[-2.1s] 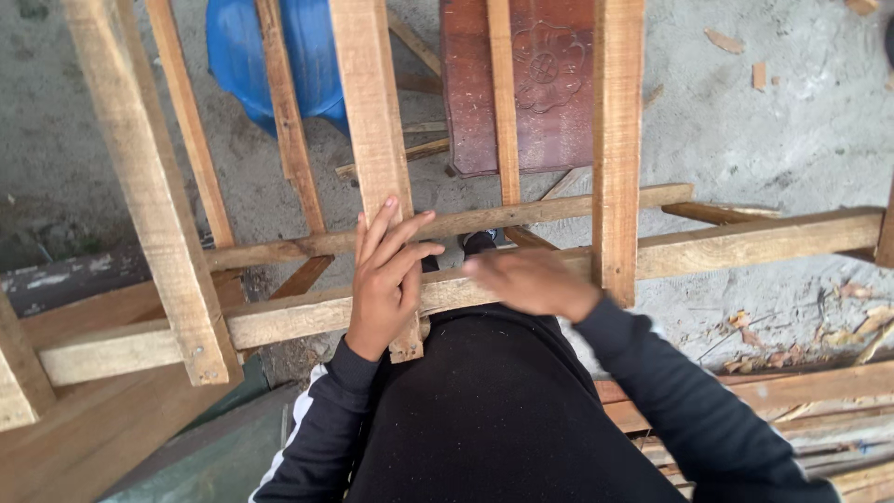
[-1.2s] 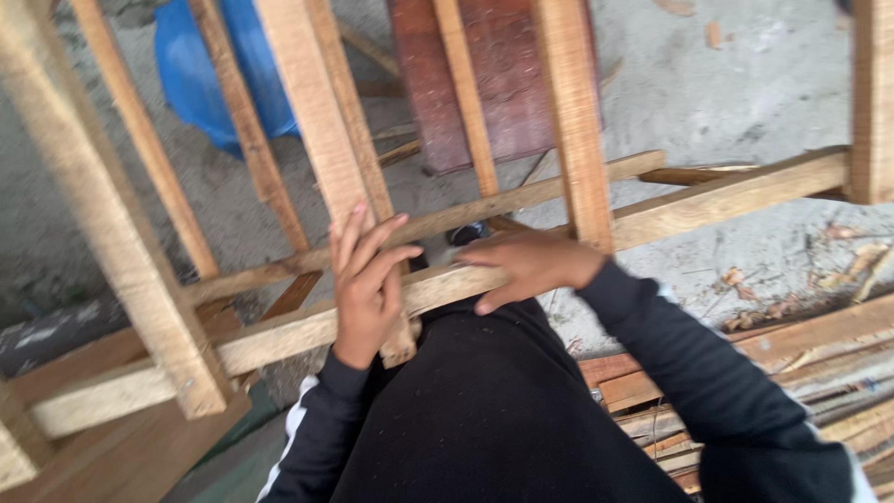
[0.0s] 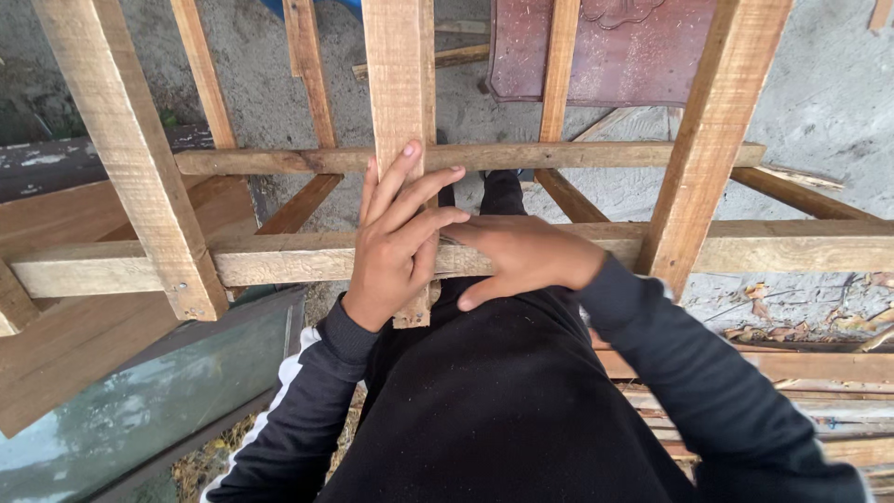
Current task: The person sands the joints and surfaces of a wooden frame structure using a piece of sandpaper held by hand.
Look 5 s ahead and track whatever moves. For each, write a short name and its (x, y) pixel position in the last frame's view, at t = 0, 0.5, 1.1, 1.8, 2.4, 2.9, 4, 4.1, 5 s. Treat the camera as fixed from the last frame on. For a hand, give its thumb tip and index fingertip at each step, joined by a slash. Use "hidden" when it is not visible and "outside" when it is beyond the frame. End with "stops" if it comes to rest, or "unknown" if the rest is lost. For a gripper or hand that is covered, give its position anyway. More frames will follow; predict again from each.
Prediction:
piece of reddish-brown sandpaper: (453, 235) (457, 229) (559, 215) (567, 215) (576, 221) (587, 225) (540, 220) (487, 216) hidden
right hand: (483, 307)/(457, 229) (487, 307)/(470, 224) (533, 307)/(552, 219) (605, 257)/(582, 217) (601, 233)/(577, 211) (632, 218)/(605, 208) (535, 222)/(523, 217) (502, 226)/(488, 219) (464, 235)/(453, 233)

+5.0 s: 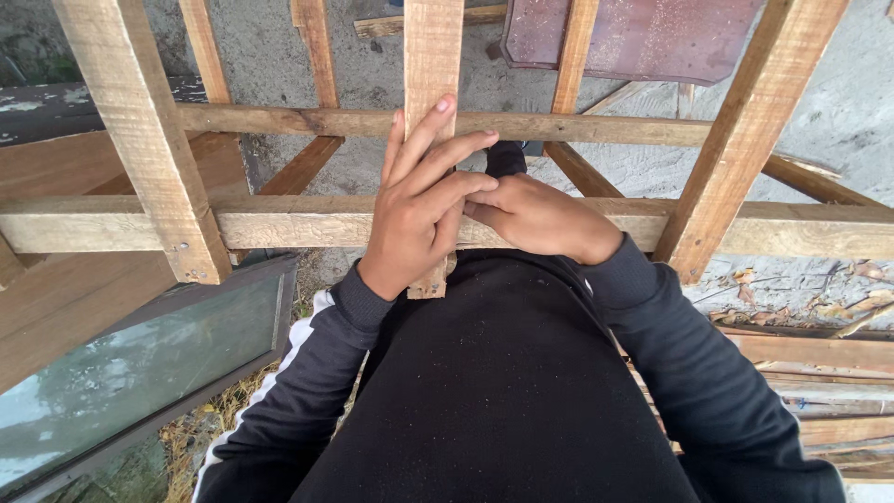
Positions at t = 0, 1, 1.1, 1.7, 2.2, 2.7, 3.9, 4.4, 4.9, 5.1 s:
piece of reddish-brown sandpaper: hidden hidden (486, 206) (549, 203) (517, 180) (613, 206) (600, 221) (607, 239) (576, 244) (594, 227)
left hand: (462, 184)/(488, 192) (473, 191)/(495, 166) (476, 192)/(494, 162) (466, 194)/(494, 165) (463, 189)/(497, 165) (465, 186)/(498, 166) (457, 193)/(487, 182) stops
right hand: (486, 214)/(473, 211) (505, 228)/(488, 200) (503, 225)/(491, 196) (529, 220)/(523, 197) (544, 228)/(540, 198) (573, 239)/(592, 207) (580, 250)/(598, 246) (561, 277)/(607, 232) (567, 264)/(592, 237) (583, 244)/(625, 211)

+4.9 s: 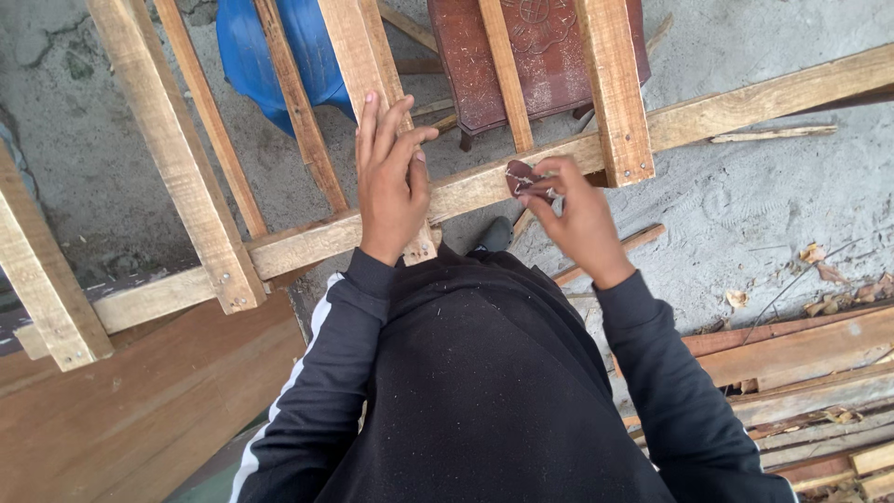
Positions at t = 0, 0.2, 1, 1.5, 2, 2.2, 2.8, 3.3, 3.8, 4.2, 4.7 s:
piece of reddish-brown sandpaper: (527, 180) (537, 165) (537, 140) (537, 125) (551, 112) (501, 136) (541, 118) (486, 127) (523, 120) (521, 127) (518, 108)
left hand: (414, 152)/(434, 140) (415, 148)/(436, 137) (465, 124)/(480, 108) (473, 104)/(473, 89) (471, 101)/(473, 93) (470, 100)/(471, 93) (464, 92)/(467, 86) (469, 89)/(474, 86) stops
right hand: (525, 200)/(537, 170) (534, 182)/(557, 145) (519, 150)/(524, 151) (550, 124)/(548, 125) (558, 113)/(553, 119) (519, 120)/(529, 129) (534, 129)/(555, 92) (493, 135)/(494, 143) (508, 134)/(497, 138) (528, 137)/(511, 142) (512, 126)/(495, 122)

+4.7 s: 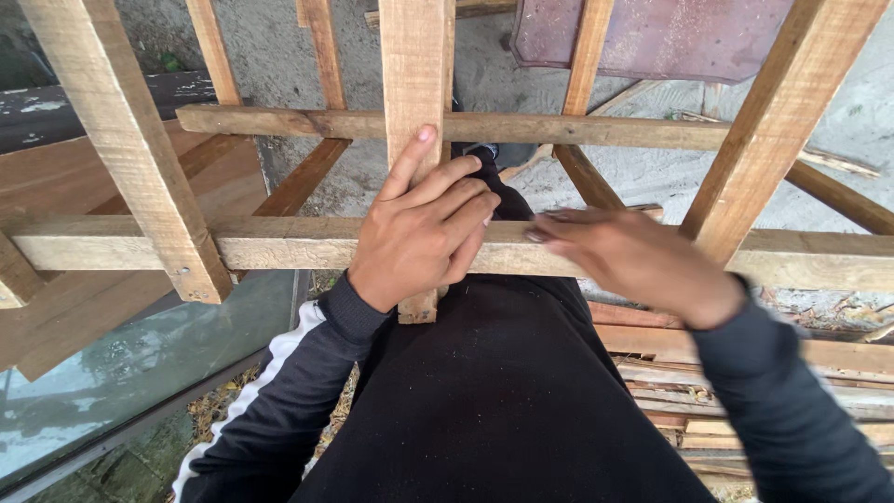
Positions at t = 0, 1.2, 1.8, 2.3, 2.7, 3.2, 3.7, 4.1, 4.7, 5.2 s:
piece of reddish-brown sandpaper: (541, 229) (528, 234) (569, 248) (566, 292) (540, 286) (529, 288) (554, 250) (514, 215) (439, 274) (351, 272)
left hand: (484, 214)/(493, 200) (479, 210)/(484, 204) (458, 212)/(466, 213) (462, 229)/(467, 229) (465, 235)/(469, 233) (475, 239)/(473, 238) (469, 229)/(471, 229) (443, 222)/(450, 224) (224, 246)/(238, 238) (210, 236)/(219, 216)
right hand: (526, 256)/(510, 233) (531, 248)/(527, 255) (565, 261)/(582, 250) (555, 272)/(547, 287) (535, 288)/(523, 300) (555, 289)/(544, 292) (549, 257)/(560, 265) (499, 226)/(501, 220) (432, 283)/(441, 274) (356, 276)/(361, 284)

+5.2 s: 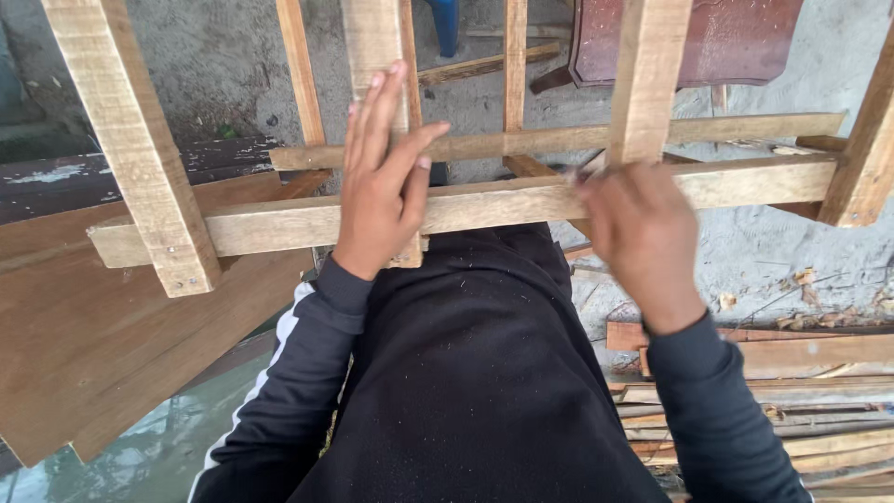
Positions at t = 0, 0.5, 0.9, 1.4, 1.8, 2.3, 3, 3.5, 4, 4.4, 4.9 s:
piece of reddish-brown sandpaper: (587, 170) (447, 183) (453, 185) (460, 188) (458, 187) (460, 190) (458, 190) (498, 196) (511, 197) (542, 162) (511, 166)
left hand: (421, 155)/(447, 127) (423, 158)/(448, 137) (420, 164)/(442, 145) (422, 164)/(446, 148) (422, 167)/(448, 151) (422, 164)/(448, 151) (425, 160)/(449, 148) (420, 159)/(449, 149) (424, 156)/(450, 156) (425, 156)/(452, 133) (448, 165)/(475, 115)
right hand: (590, 175)/(601, 179) (475, 177)/(473, 173) (458, 180)/(457, 175) (467, 186)/(464, 183) (481, 185)/(476, 187) (486, 185)/(482, 185) (484, 190)/(480, 186) (494, 217)/(506, 187) (504, 207)/(513, 190) (543, 171)/(544, 171) (539, 168)/(540, 171)

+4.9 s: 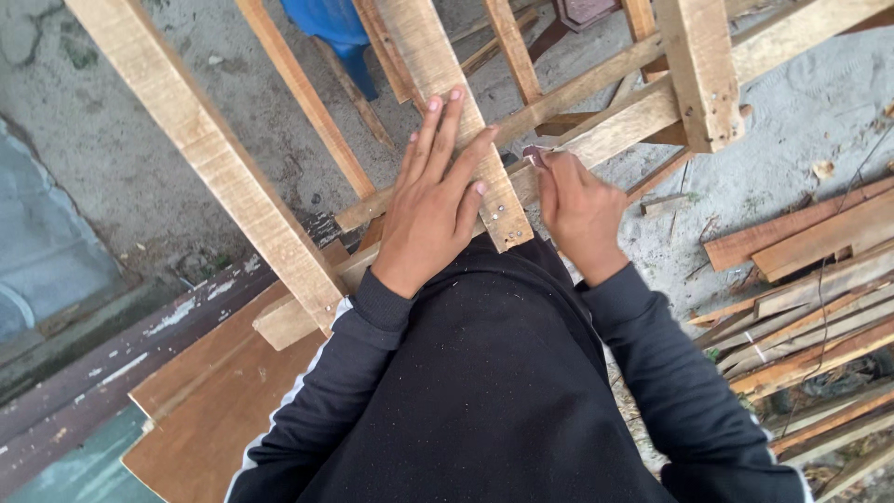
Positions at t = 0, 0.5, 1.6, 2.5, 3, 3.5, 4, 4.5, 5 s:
piece of reddish-brown sandpaper: (536, 156) (630, 101) (567, 165) (583, 148) (574, 149) (542, 151) (603, 128) (558, 165) (605, 152)
left hand: (482, 180)/(493, 125) (494, 181)/(495, 124) (487, 182)/(495, 145) (492, 156)/(498, 122) (486, 141)/(500, 121) stops
right hand: (565, 149)/(566, 151) (601, 125)/(598, 124) (603, 151)/(608, 147) (561, 164)/(572, 169) (567, 156)/(564, 166) (562, 145)/(561, 157) (567, 147)/(569, 149) (571, 153)/(575, 165) (590, 171)/(590, 175)

